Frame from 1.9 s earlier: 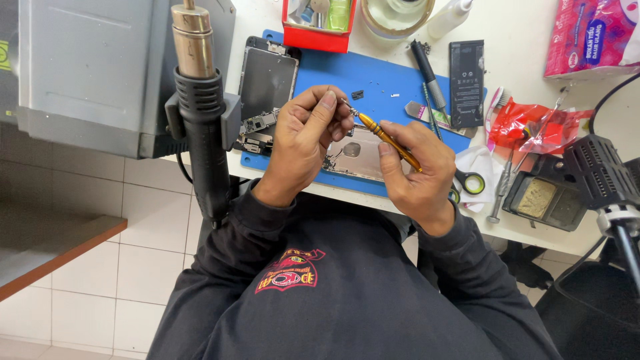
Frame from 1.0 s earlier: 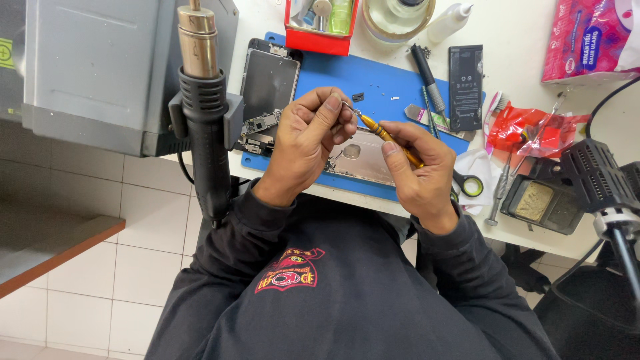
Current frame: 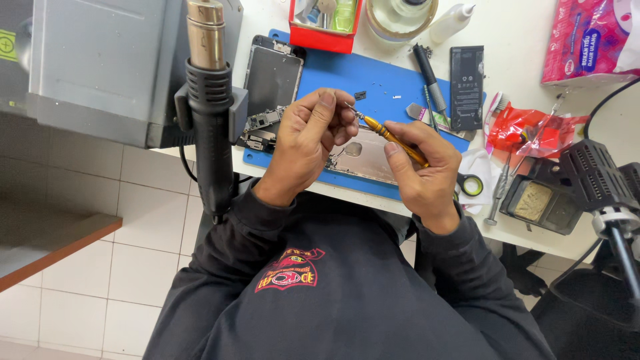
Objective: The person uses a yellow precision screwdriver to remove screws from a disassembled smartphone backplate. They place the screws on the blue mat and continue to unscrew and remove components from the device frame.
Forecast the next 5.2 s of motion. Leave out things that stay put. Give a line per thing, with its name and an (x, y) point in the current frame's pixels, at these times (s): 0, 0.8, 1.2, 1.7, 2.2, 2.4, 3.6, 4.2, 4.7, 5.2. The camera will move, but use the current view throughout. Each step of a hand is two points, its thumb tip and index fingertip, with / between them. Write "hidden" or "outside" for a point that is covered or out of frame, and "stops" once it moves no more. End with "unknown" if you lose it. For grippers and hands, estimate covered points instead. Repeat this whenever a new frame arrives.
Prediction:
yellow precision screwdriver: (394, 140) (392, 126) (423, 118) (383, 130) (374, 134) (375, 134) (335, 131) hidden hidden hidden
tiny silver metal bracket: (359, 114) (352, 103) (376, 105) (345, 126) (335, 126) (335, 126) hidden hidden hidden hidden
left hand: (330, 96)/(352, 102) (355, 115)/(360, 107) (328, 125)/(330, 114) (322, 133)/(330, 121) (320, 134)/(329, 123) (320, 135)/(329, 123) (323, 143)/(329, 122) (326, 143)/(328, 131) (326, 144)/(327, 132) (323, 144)/(325, 136)
right hand: (390, 140)/(387, 123) (400, 134)/(403, 126) (435, 120)/(442, 109) (383, 129)/(404, 108) (373, 134)/(387, 115) (372, 134)/(387, 115) (331, 131)/(328, 125) (338, 123)/(339, 124) (335, 129)/(347, 129) (331, 127)/(338, 124)

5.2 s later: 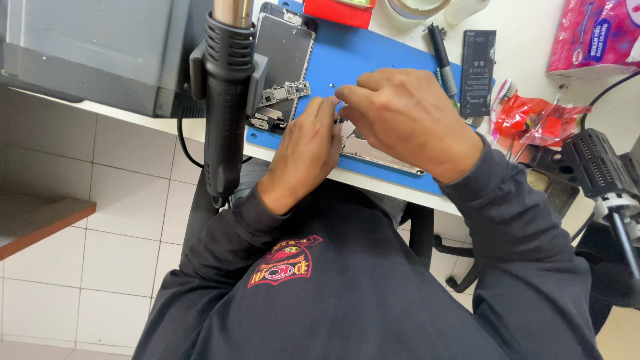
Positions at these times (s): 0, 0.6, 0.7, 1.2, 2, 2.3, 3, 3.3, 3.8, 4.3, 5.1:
yellow precision screwdriver: hidden hidden (375, 108) (429, 111) (437, 103) (436, 99) (416, 103) (411, 104) hidden hidden hidden
small black phone component: (373, 73) (373, 73) (373, 73) (373, 73) (373, 73) (373, 73) (373, 73) (373, 73) (373, 73) (373, 77) (349, 118)
left hand: (334, 126)/(336, 117) (332, 124)/(334, 112) (332, 127)/(339, 106) (346, 122)/(340, 105) (346, 118)/(343, 107) (347, 119)/(344, 106) (341, 102)/(347, 85) (341, 99)/(348, 83) (334, 112)/(339, 91) (333, 124)/(339, 100) (344, 122)/(341, 134)
right hand: (347, 106)/(355, 103) (357, 113)/(333, 89) (363, 111)/(349, 84) (411, 110)/(419, 95) (418, 98)/(426, 85) (416, 96)/(420, 81) (412, 109)/(411, 105) (411, 108)/(408, 105) (386, 84)/(383, 72) (382, 79)/(380, 77) (358, 115)/(356, 113)

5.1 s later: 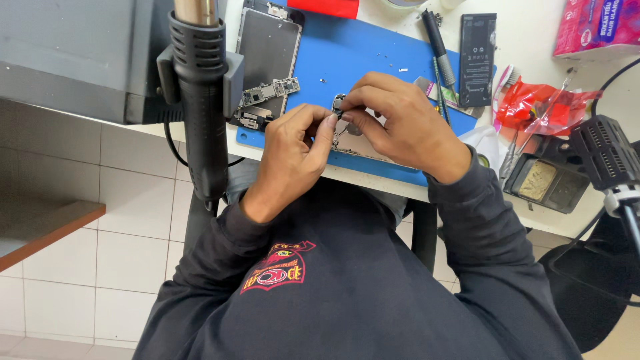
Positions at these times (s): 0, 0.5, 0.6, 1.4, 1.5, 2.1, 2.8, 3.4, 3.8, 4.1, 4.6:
small black phone component: (338, 114) (333, 135) (331, 136) (329, 141) (329, 141) (331, 139) stops
left hand: (332, 119)/(331, 132) (318, 126)/(322, 117) (315, 132)/(323, 119) (313, 137)/(322, 120) (313, 138)/(321, 120) (319, 154)/(325, 147) (323, 161)/(330, 144) stops
right hand: (348, 111)/(345, 109) (340, 124)/(336, 127) (338, 125)/(340, 134) (340, 124)/(345, 138) (340, 124)/(345, 139) (339, 139)/(347, 137) (337, 137)/(339, 132) (338, 137)/(340, 133) (339, 138)/(336, 129) (338, 137)/(335, 126) (335, 137)/(335, 133)

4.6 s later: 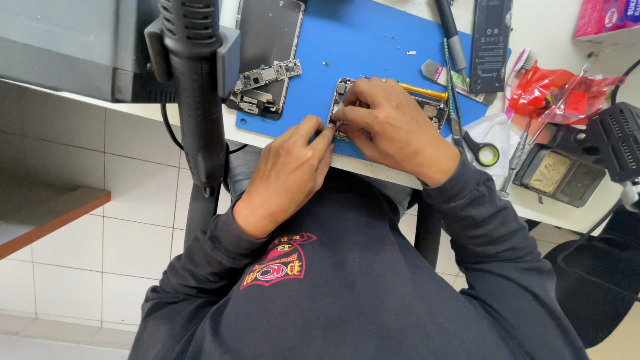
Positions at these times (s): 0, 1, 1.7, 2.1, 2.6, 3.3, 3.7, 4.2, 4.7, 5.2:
left hand: (329, 147)/(335, 130) (315, 145)/(330, 133) (314, 146)/(326, 133) (310, 145)/(328, 133) (309, 143)/(327, 132) (317, 124)/(331, 112) (322, 137)/(333, 130) (322, 135)/(333, 126) (316, 112)/(333, 88) (319, 114)/(335, 90)
right hand: (339, 124)/(339, 120) (340, 123)/(340, 127) (341, 124)/(340, 126) (342, 126)/(340, 127) (353, 123)/(342, 114) (376, 112)/(371, 101) (357, 109)/(358, 105) (356, 108)/(360, 105) (412, 97)/(407, 90) (406, 113)/(396, 100)

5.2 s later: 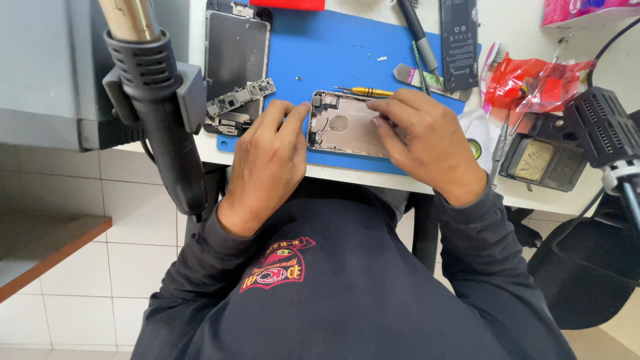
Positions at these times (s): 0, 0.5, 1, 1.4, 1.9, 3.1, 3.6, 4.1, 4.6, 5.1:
yellow precision screwdriver: (370, 92) (370, 92) (370, 92) (376, 83) (377, 79) (371, 94) (374, 98) (369, 105) (377, 111) (388, 115)
left hand: (295, 129)/(307, 105) (302, 124)/(314, 114) (313, 122)/(323, 113) (312, 123)/(322, 114) (326, 89)/(329, 77) (325, 86)/(335, 87) (325, 85)/(337, 82) (327, 82)/(334, 86) (328, 81)/(337, 96) (321, 81)/(334, 94)
right hand: (381, 119)/(370, 107) (403, 101)/(401, 95) (386, 94)/(384, 90) (385, 93)/(388, 94) (385, 88)/(383, 91) (375, 103)/(379, 102) (376, 104)/(377, 103) (369, 111)/(371, 106) (378, 112)/(378, 108) (388, 113)/(384, 108)

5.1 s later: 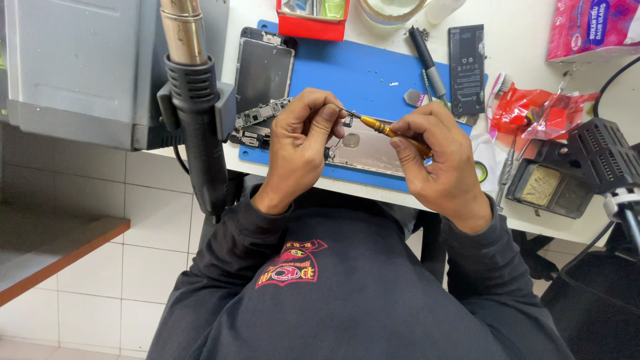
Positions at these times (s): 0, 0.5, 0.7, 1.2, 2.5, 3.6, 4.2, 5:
yellow precision screwdriver: (390, 132) (389, 132) (390, 133) (394, 133) (383, 147) (390, 151) (370, 158) (342, 154)
left hand: (336, 102)/(347, 114) (336, 104)/(347, 114) (337, 105)/(348, 115) (334, 107)/(348, 113) (321, 152)/(325, 141) (323, 147)/(324, 142) (324, 146)/(324, 142) (323, 148)/(322, 148)
right hand: (396, 132)/(392, 128) (396, 132)/(393, 130) (397, 134)/(394, 129) (398, 134)/(397, 130) (379, 147)/(379, 142) (386, 149)/(386, 144) (365, 153)/(365, 155) (348, 159)/(360, 160)

